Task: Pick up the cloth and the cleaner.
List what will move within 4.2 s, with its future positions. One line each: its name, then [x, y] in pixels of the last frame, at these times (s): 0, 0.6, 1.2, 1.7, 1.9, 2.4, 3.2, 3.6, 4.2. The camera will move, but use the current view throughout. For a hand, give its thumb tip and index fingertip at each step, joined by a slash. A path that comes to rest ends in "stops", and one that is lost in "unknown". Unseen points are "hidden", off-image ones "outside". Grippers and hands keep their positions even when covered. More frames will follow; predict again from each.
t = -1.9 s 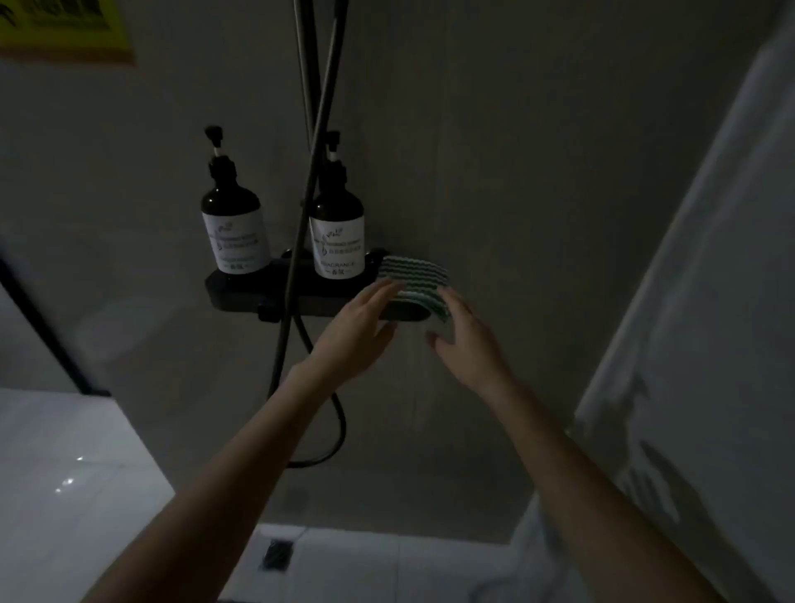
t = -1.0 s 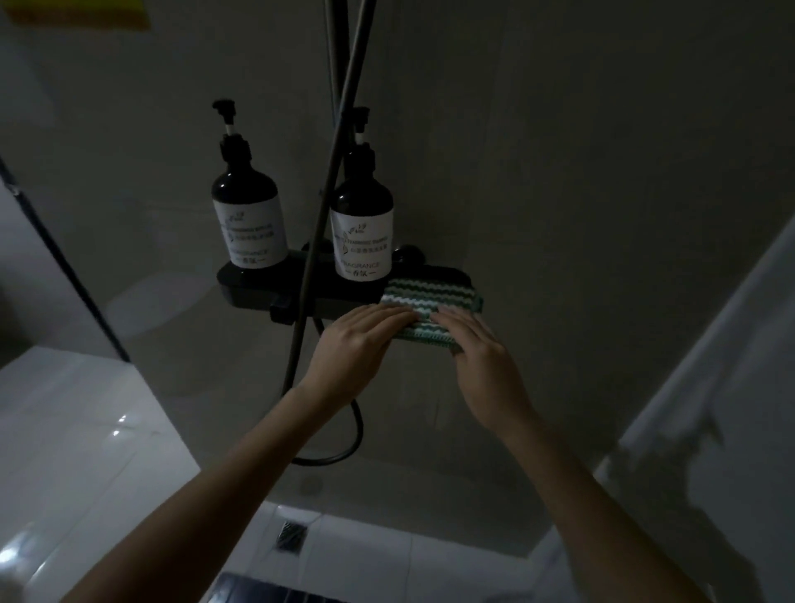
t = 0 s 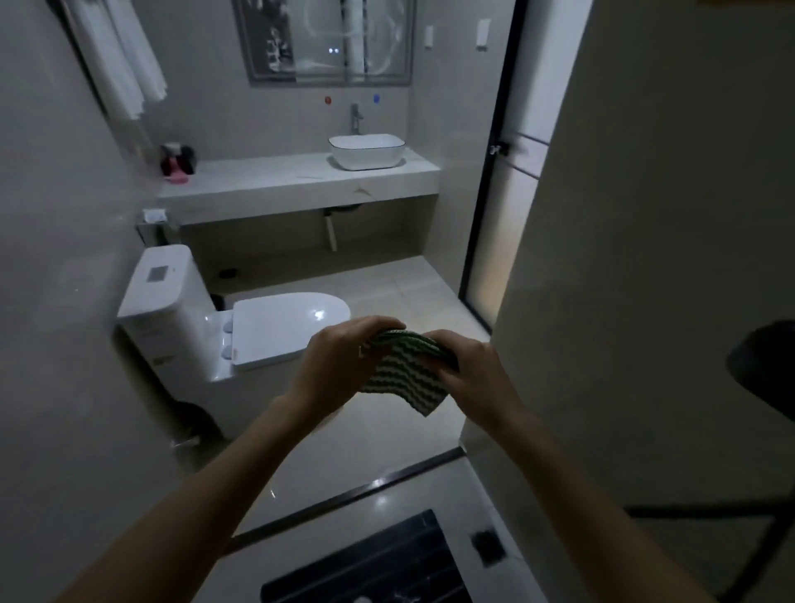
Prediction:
green and white zigzag cloth: [406, 368] [346, 237] [370, 163] [345, 147] [336, 143] [311, 136] [260, 151] [256, 151] [258, 168]
left hand: [402, 353]/[398, 325] [334, 229]/[340, 221] [359, 164]/[361, 154] [337, 148]/[338, 140] [328, 143]/[329, 135] [302, 136]/[302, 133] [256, 152]/[256, 154] [251, 155]/[251, 155] [252, 177]/[252, 179]
right hand: [422, 357]/[413, 340] [361, 236]/[352, 230] [377, 160]/[371, 155] [352, 146]/[347, 142] [342, 143]/[338, 139] [313, 136]/[310, 135] [267, 153]/[264, 152] [264, 154]/[263, 153] [260, 179]/[262, 177]

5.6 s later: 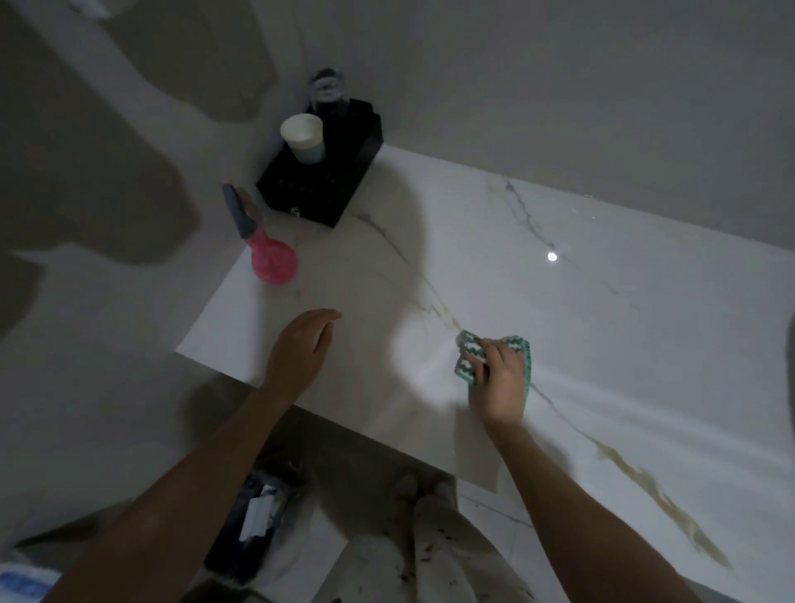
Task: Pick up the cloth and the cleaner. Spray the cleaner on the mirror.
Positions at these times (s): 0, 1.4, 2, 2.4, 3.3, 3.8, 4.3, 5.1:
green and white zigzag cloth: [492, 357] [446, 264] outside hidden hidden hidden hidden hidden
pink spray bottle: [265, 247] [275, 250] [636, 158] outside hidden hidden hidden outside
left hand: [328, 326]/[335, 316] [285, 233]/[248, 200] [689, 111]/[735, 16] outside unknown
right hand: [473, 354]/[476, 350] [437, 259]/[444, 248] outside unknown

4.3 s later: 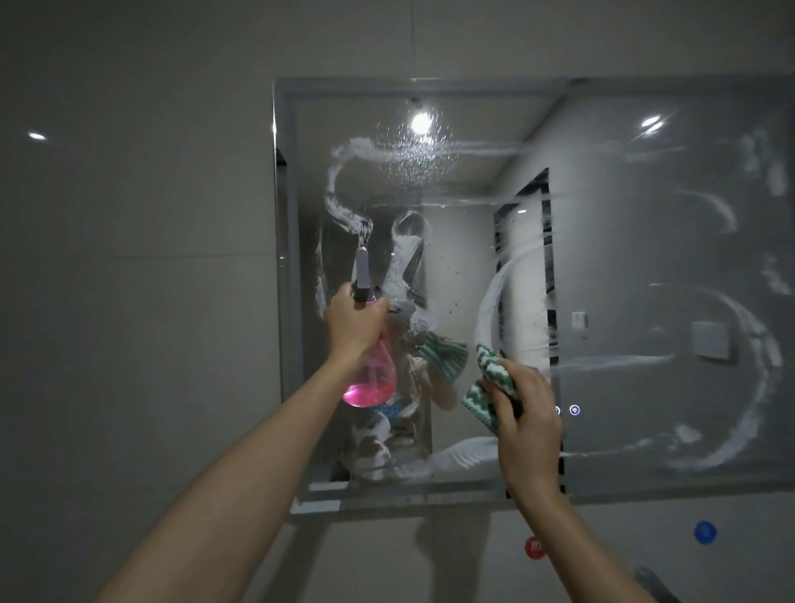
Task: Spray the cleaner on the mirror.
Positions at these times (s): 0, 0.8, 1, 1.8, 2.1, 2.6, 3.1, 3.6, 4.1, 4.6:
green and white zigzag cloth: [489, 389] [489, 500] [510, 517] outside outside outside outside outside outside outside
pink spray bottle: [369, 356] [384, 550] [413, 553] outside outside [696, 495] [673, 372] [753, 400] outside outside
left hand: [377, 306]/[374, 302] [396, 485]/[393, 482] [425, 490]/[425, 488] [659, 527]/[649, 517] [713, 529]/[705, 517] [687, 420]/[684, 414] [678, 306]/[660, 301] [766, 343]/[764, 338] outside outside
right hand: [495, 386]/[494, 362] [490, 496]/[491, 470] [509, 510]/[511, 485] outside outside outside outside outside outside outside

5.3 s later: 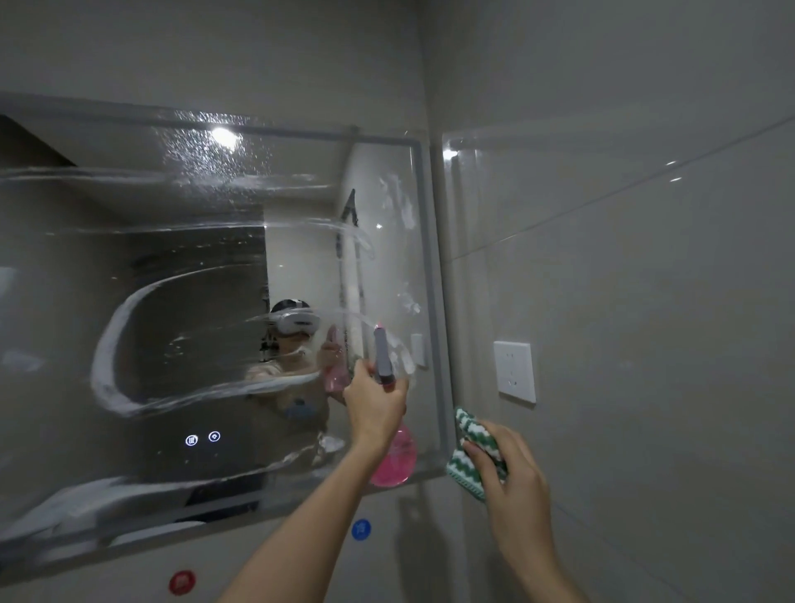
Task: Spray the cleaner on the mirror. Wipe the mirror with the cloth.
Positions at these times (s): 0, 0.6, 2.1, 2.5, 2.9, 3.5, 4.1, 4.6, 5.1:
green and white zigzag cloth: [473, 453] [475, 511] outside outside outside outside outside outside outside
pink spray bottle: [393, 435] [392, 547] outside outside outside outside outside outside outside
left hand: [398, 379]/[389, 377] [400, 485]/[390, 465] outside outside outside outside outside outside outside
right hand: [467, 445]/[468, 427] [470, 505]/[471, 485] outside outside outside outside outside outside outside

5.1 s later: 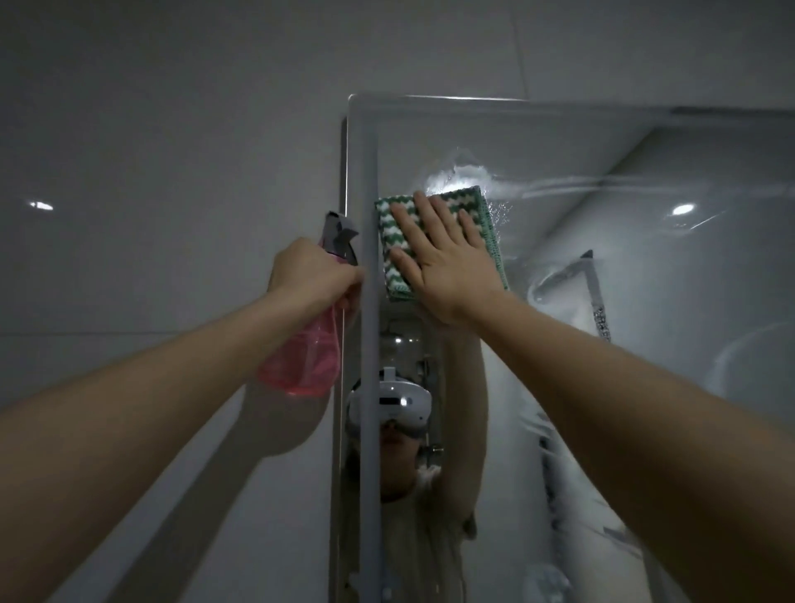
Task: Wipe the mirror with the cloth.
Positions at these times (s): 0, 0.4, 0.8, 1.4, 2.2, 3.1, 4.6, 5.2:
green and white zigzag cloth: [439, 241] [435, 179] [434, 149] [416, 121] [399, 161] [441, 212] [413, 380] [501, 419]
pink spray bottle: [307, 336] [312, 282] [319, 286] [310, 288] [301, 289] [298, 291] [295, 342] [299, 422]
left hand: [363, 272]/[350, 287] [363, 230]/[350, 233] [365, 231]/[342, 227] [367, 228]/[350, 242] [369, 229]/[346, 238] [366, 229]/[343, 244] [376, 259]/[310, 267] [364, 338]/[301, 324]
right hand: [396, 245]/[397, 196] [393, 173]/[404, 133] [392, 135]/[415, 101] [375, 121]/[380, 84] [358, 163]/[358, 124] [399, 205]/[399, 163] [366, 395]/[370, 339] [447, 411]/[475, 360]

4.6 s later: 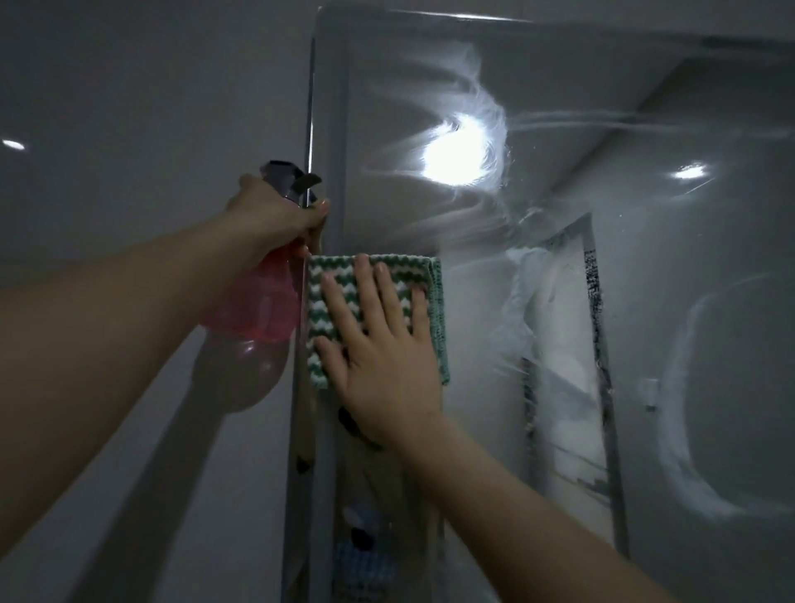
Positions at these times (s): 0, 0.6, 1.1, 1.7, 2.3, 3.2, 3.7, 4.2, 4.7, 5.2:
green and white zigzag cloth: [376, 320] [463, 360] [494, 390] [360, 543] outside outside outside outside outside outside
pink spray bottle: [258, 280] [261, 360] [254, 392] [249, 456] [242, 533] [255, 549] [254, 550] [248, 549] [248, 551] [288, 592]
left hand: [342, 191]/[278, 203] [328, 276]/[265, 261] [321, 304]/[257, 291] [318, 363]/[248, 338] [322, 435]/[249, 404] [313, 438]/[246, 420] [311, 437]/[238, 418] [313, 436]/[236, 415] [310, 437]/[237, 418] [370, 481]/[288, 437]
right hand: [326, 332]/[334, 277] [409, 350]/[442, 300] [445, 403]/[451, 342] [309, 582]/[311, 505] outside/[385, 561] outside outside outside outside outside

